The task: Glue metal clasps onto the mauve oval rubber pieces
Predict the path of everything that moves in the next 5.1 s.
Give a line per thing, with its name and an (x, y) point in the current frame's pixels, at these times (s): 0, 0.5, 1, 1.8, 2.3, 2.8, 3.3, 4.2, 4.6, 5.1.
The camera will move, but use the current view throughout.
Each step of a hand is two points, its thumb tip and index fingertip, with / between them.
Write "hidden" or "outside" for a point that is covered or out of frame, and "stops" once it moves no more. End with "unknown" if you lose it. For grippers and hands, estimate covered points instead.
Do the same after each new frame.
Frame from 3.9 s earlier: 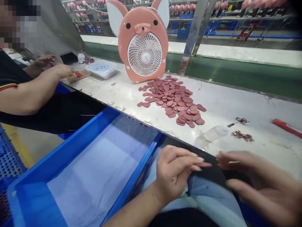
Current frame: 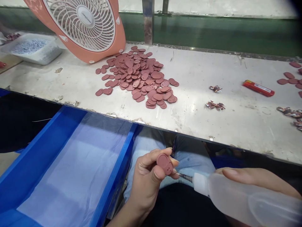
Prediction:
translucent glue bottle: hidden hidden (244, 194) (202, 102) (189, 100) stops
mauve oval rubber piece: (165, 164) (165, 165) (165, 165) hidden hidden (167, 156) (177, 175) (173, 174) (173, 173) (172, 177)
small metal clasp: (219, 107) (219, 107) (219, 107) (219, 107) (218, 103) (218, 119) (190, 168) (182, 173) (181, 175) (181, 188)

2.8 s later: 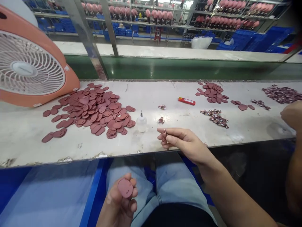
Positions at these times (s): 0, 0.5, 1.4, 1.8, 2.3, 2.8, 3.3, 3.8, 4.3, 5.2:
mauve oval rubber piece: (126, 188) (132, 205) (130, 206) (129, 205) (126, 211) (128, 217) (128, 202) (122, 198) (125, 179) (76, 169)
small metal clasp: (164, 136) (142, 193) (140, 201) (139, 203) (137, 218) outside (138, 209) (129, 197) (131, 183) (84, 166)
left hand: (121, 187)/(129, 177) (124, 202)/(140, 206) (123, 199)/(140, 202) (123, 198)/(138, 209) (119, 211)/(136, 204) (122, 223)/(135, 207) (122, 199)/(137, 206) (115, 192)/(131, 202) (107, 188)/(133, 177) (84, 163)/(83, 164)
right hand: (164, 137)/(157, 132) (145, 200)/(132, 197) (142, 202)/(134, 207) (141, 203)/(130, 209) (143, 216)/(129, 217) outside (142, 207)/(134, 218) (135, 197)/(122, 193) (133, 188)/(124, 185) (135, 196)/(127, 199)

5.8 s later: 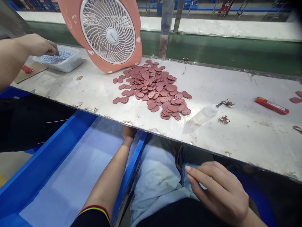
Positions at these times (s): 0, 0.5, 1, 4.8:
translucent glue bottle: (205, 115) (205, 115) (216, 118) (268, 212)
right hand: (192, 173)/(188, 170) (207, 134)/(227, 115) (210, 122)/(212, 114) (270, 224)/(248, 181)

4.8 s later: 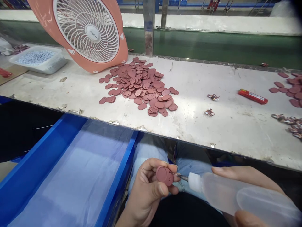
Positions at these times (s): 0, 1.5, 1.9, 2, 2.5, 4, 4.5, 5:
translucent glue bottle: (238, 197) (185, 114) stops
mauve oval rubber piece: (165, 176) hidden (170, 178) (171, 180) (171, 180) (163, 172) (155, 151) (136, 138)
small metal clasp: (213, 97) (218, 91) (193, 164) (184, 175) (179, 181) (169, 184) (161, 156) (138, 139)
small metal clasp: (132, 50) (132, 50) (132, 50) (132, 50) (132, 50) (132, 50) (132, 50) (206, 54)
right hand: (240, 207)/(222, 170) (214, 89)/(213, 88) (198, 166)/(189, 159) (188, 181)/(178, 176) (186, 184)/(174, 183) (179, 186)/(168, 187) unknown

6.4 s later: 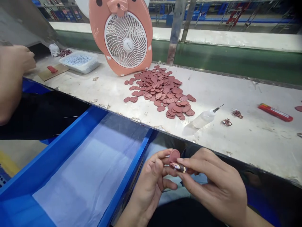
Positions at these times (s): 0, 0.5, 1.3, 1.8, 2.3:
mauve oval rubber piece: (174, 158) (160, 153) (139, 125) hidden hidden
small metal clasp: (178, 167) (154, 161) (141, 128) hidden hidden
left hand: (161, 160)/(170, 155) (162, 163)/(156, 165) (143, 126)/(142, 125) (148, 126)/(146, 124) (139, 119)/(140, 115)
right hand: (184, 169)/(179, 164) (164, 163)/(160, 159) (175, 169)/(169, 167) (177, 165)/(169, 162) (208, 137)/(233, 118)

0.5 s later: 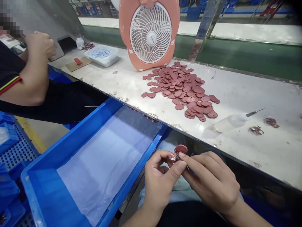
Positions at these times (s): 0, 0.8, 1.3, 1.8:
mauve oval rubber piece: (181, 151) (151, 121) hidden hidden
small metal clasp: (174, 158) (154, 124) hidden hidden
left hand: (184, 161)/(175, 162) (156, 122)/(154, 121) (160, 123)/(158, 121) (157, 114)/(157, 110)
right hand: (184, 161)/(181, 157) (193, 170)/(188, 166) (194, 166)/(187, 161) (233, 142)/(269, 125)

